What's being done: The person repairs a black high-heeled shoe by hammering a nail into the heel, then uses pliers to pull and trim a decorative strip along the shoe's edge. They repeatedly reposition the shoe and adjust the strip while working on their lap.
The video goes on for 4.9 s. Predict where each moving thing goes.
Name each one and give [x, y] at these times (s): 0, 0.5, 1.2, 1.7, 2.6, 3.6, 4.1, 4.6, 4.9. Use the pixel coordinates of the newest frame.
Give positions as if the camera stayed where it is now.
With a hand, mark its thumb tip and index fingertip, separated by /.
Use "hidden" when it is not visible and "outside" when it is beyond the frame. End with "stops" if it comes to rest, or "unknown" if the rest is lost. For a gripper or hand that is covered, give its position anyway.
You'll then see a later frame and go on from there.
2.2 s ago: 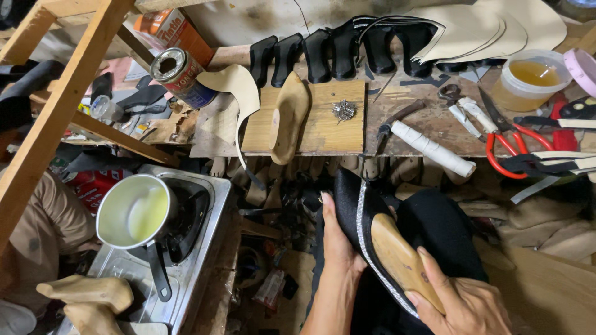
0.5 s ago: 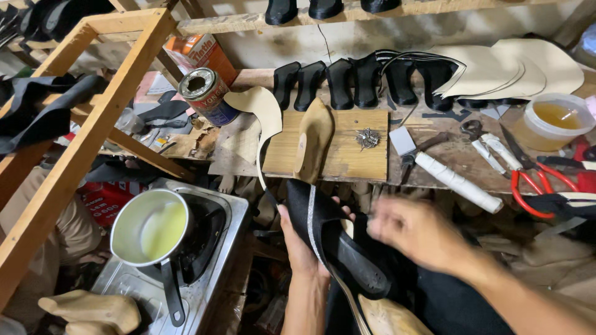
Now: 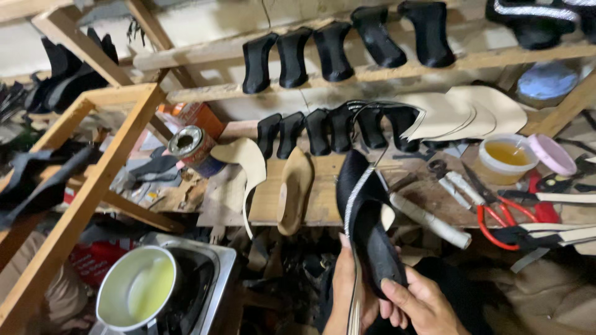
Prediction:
black pointed shoe with rhinestone strap: [369, 219] [459, 157] outside [490, 21] hidden hidden hidden hidden hidden
wooden shoe last: outside outside outside outside outside [382, 319] [379, 319] [407, 306] [414, 300]
black insole: [428, 33] [428, 33] [426, 19] [409, 58] [477, 274] [387, 304] [382, 305] [396, 306] [420, 318]
left hand: [339, 240]/[378, 241] [428, 220]/[433, 201] [440, 50]/[449, 21] [377, 78]/[378, 61] outside [366, 324]/[358, 279] [365, 326]/[358, 278] [378, 298]/[366, 283] [380, 308]/[366, 281]
right hand: [390, 285]/[382, 286] [477, 238]/[460, 217] [500, 48]/[491, 32] [493, 98]/[512, 61] [491, 270]/[486, 253] [394, 327]/[387, 305] [391, 328]/[381, 307] [395, 334]/[386, 309] [394, 234]/[395, 219]

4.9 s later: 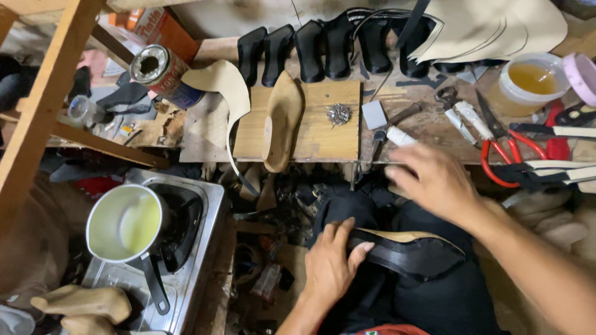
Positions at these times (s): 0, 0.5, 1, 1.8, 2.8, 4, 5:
wooden shoe last: [402, 237] [393, 232] [385, 271] stops
black insole: [406, 255] [407, 247] [369, 189] [374, 220] [375, 238] [373, 248] [375, 255]
small gray rectangular piece: [374, 114] [388, 102] [450, 187] [383, 219] [390, 232] [393, 240] [392, 244]
left hand: [368, 248]/[355, 222] [382, 265]/[378, 233] [343, 217]/[345, 207] [350, 229]/[352, 222] [355, 237]/[357, 235] [354, 245]/[357, 241] [376, 258]/[351, 258]
right hand: [389, 175]/[392, 159] [390, 116]/[396, 100] [463, 186]/[466, 176] [393, 219]/[390, 206] [405, 248]/[390, 232] [404, 255]/[395, 241] [407, 267]/[395, 249]

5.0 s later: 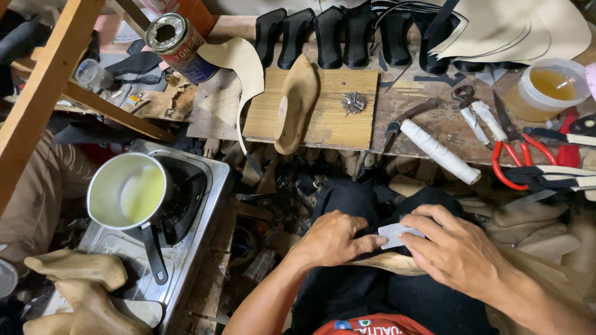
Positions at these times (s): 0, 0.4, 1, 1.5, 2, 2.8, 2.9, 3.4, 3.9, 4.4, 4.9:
wooden shoe last: [391, 263] [391, 263] [378, 241] [395, 251] [392, 245] [380, 247] [381, 248] [387, 236] [400, 229] [392, 237] [404, 240]
black insole: [384, 240] [386, 240] [404, 263] [420, 224] [392, 229] [382, 235] [383, 236] [387, 239] [396, 250] [387, 259] [402, 263]
small gray rectangular piece: [398, 234] [398, 240] [409, 270] [446, 238] hidden hidden hidden hidden hidden hidden hidden
left hand: [385, 243]/[358, 242] [384, 248]/[365, 246] [388, 273]/[379, 258] [366, 283]/[375, 238] [362, 243]/[356, 199] [355, 248]/[353, 206] [354, 249]/[354, 206] [367, 237]/[352, 206] [351, 238]/[343, 220] [335, 245]/[330, 224] [347, 248]/[342, 224]
right hand: [415, 254]/[404, 236] [414, 261]/[405, 242] [410, 279]/[399, 262] [441, 241]/[432, 224] [425, 252]/[404, 217] [404, 261]/[397, 230] [403, 262]/[396, 231] [403, 264]/[396, 233] [448, 254]/[470, 212] [441, 267]/[449, 230] [458, 274]/[461, 241]

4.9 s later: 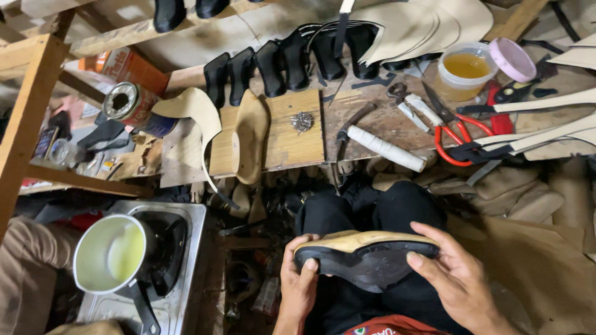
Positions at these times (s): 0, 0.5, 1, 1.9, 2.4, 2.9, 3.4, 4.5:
wooden shoe last: [363, 240] [366, 225] [351, 226] [350, 222] [350, 217] [349, 216] [348, 242] hidden
black insole: [365, 262] [368, 246] [353, 234] [357, 239] [356, 233] [355, 231] [337, 236] [320, 235]
small metal nail: hidden hidden hidden hidden [283, 124] [301, 122] [325, 233] [322, 242]
left hand: [312, 260]/[308, 238] [324, 245]/[314, 229] [336, 233]/[323, 218] [335, 238]/[321, 221] [331, 233]/[315, 217] [330, 233]/[317, 216] [330, 239]/[313, 217] [332, 247]/[312, 219]
right hand: [415, 261]/[414, 229] [418, 236]/[421, 207] [364, 253]/[355, 234] [341, 209]/[343, 198] [287, 127]/[288, 122] [303, 120]/[302, 118] [331, 233]/[329, 233] [327, 240]/[325, 239]

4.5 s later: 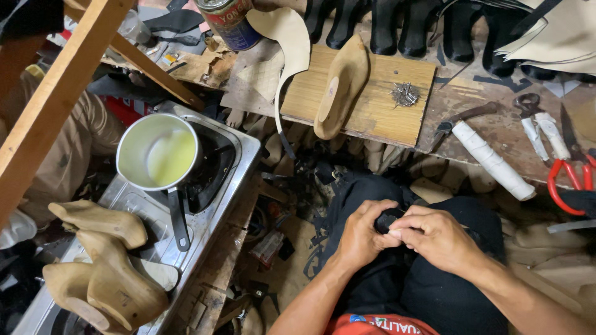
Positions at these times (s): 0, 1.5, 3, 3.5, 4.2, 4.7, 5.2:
wooden shoe last: hidden [427, 241] [448, 225] [438, 250] [441, 251] [444, 226] [470, 244]
black insole: [396, 223] [415, 223] [446, 239] [439, 241] [440, 240] [444, 239] [487, 259]
hammer with white wrapped handle: [483, 154] [483, 154] [490, 160] [484, 282] [486, 218] [519, 160] [511, 126]
small metal nail: [390, 230] [404, 214] [402, 217] [402, 221] [403, 222] [399, 226] hidden
left hand: [404, 240]/[393, 204] [411, 240]/[399, 199] [409, 246]/[404, 204] [411, 246]/[405, 205] [411, 248]/[405, 207] [412, 249]/[402, 208] [450, 294]/[432, 245]
right hand: [399, 231]/[393, 228] [418, 232]/[410, 217] [488, 183]/[504, 154] [462, 280]/[476, 265] [478, 243]/[494, 212] [526, 203]/[561, 176] [507, 270]/[540, 235]

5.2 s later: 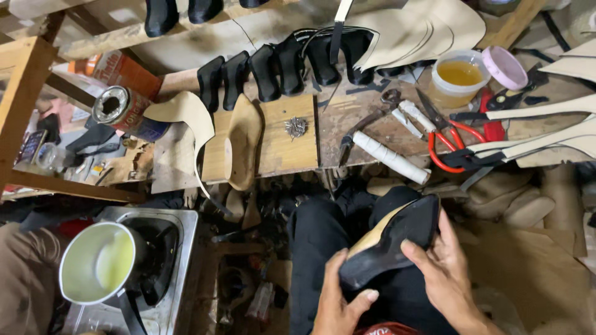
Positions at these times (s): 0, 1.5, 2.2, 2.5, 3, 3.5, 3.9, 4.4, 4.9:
wooden shoe last: [374, 236] [376, 257] [373, 244] [374, 255] [378, 263] stops
black insole: [391, 244] [385, 263] [383, 253] [381, 256] [387, 263] stops
hammer with white wrapped handle: [382, 154] [382, 154] [382, 154] [382, 154] [382, 154] [382, 154] [379, 148] [431, 244] [444, 264]
small metal nail: hidden hidden [304, 119] [339, 151] [395, 236] [389, 241] [394, 240] stops
left hand: [374, 288]/[346, 250] [382, 243]/[378, 229] [379, 234]/[376, 223] [381, 236]/[374, 220] [391, 244]/[388, 232] [391, 246]/[391, 239] stops
right hand: [405, 247]/[424, 206] [348, 144]/[347, 135] [306, 119]/[307, 122] [342, 149]/[343, 151] [401, 236]/[401, 240] [391, 242]/[401, 243] [386, 172]/[388, 152] [430, 257]/[430, 235] [449, 291]/[449, 264]

